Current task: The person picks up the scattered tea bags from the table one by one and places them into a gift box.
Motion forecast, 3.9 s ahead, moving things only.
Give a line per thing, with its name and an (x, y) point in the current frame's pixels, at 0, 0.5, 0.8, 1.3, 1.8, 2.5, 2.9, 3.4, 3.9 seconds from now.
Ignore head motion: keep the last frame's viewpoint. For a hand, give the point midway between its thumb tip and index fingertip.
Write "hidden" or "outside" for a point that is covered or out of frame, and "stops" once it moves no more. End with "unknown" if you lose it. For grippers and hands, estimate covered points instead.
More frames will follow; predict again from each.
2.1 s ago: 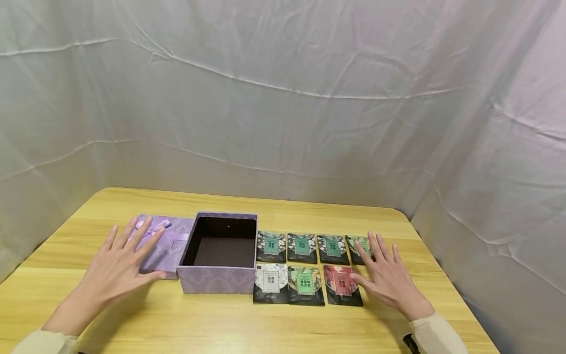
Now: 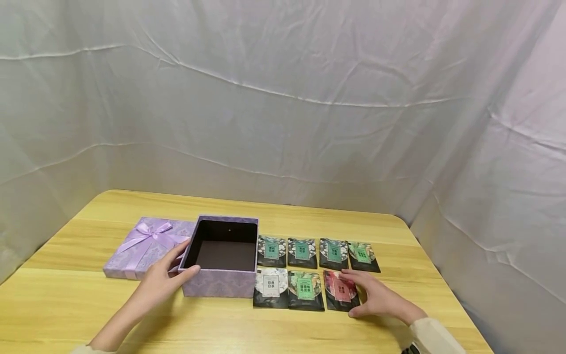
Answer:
red tea bag packet: (341, 290) (343, 291) (339, 283) (323, 272) (311, 261) (296, 239) (286, 231) (266, 223) (243, 224)
right hand: (345, 293) (345, 292) (342, 285) (325, 274) (312, 264) (297, 240) (287, 233) (269, 227) (247, 224)

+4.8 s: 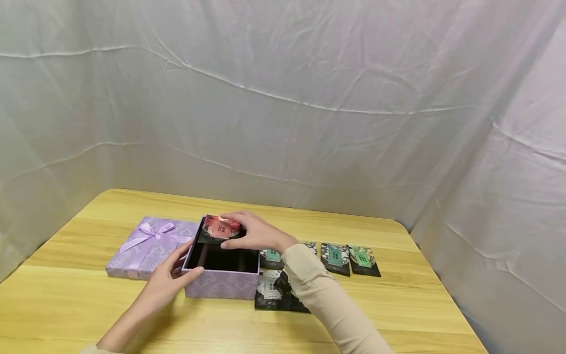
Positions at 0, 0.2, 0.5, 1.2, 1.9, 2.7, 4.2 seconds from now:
red tea bag packet: hidden (221, 232) (219, 235) (216, 243) (219, 263) stops

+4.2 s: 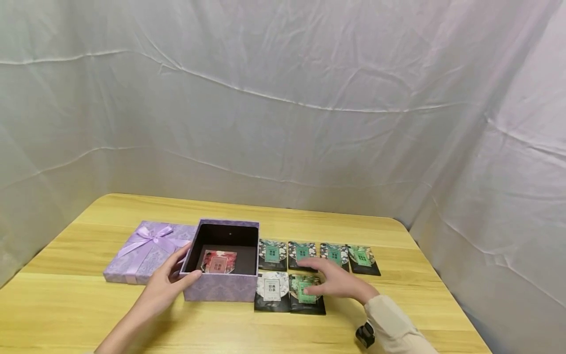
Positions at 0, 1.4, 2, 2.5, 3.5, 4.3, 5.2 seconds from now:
light green tea bag packet: (306, 294) (305, 292) (307, 292) (307, 285) (289, 262) (278, 241) hidden
right hand: (301, 275) (309, 294) (310, 294) (309, 284) (294, 262) (282, 242) unknown

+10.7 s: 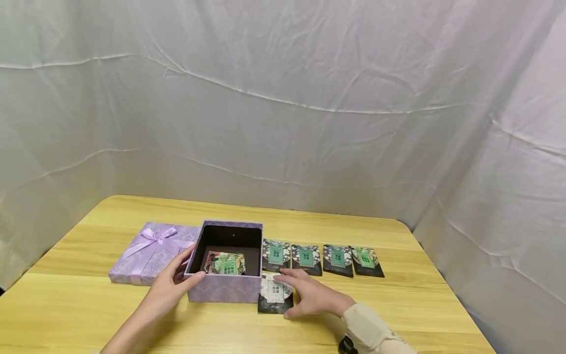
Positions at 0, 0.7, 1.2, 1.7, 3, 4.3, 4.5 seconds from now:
white tea bag packet: (275, 293) (277, 293) (282, 276) (283, 261) (279, 242) (235, 233) (230, 235)
right hand: (280, 295) (281, 294) (287, 278) (288, 263) (283, 244) (241, 234) (236, 234)

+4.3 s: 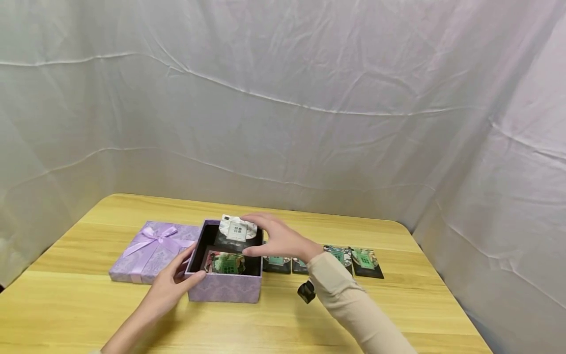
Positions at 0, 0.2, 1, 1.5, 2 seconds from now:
white tea bag packet: (236, 233) (231, 234) (226, 242) (223, 252) (224, 264)
right hand: (242, 233) (237, 234) (231, 240) (228, 250) unknown

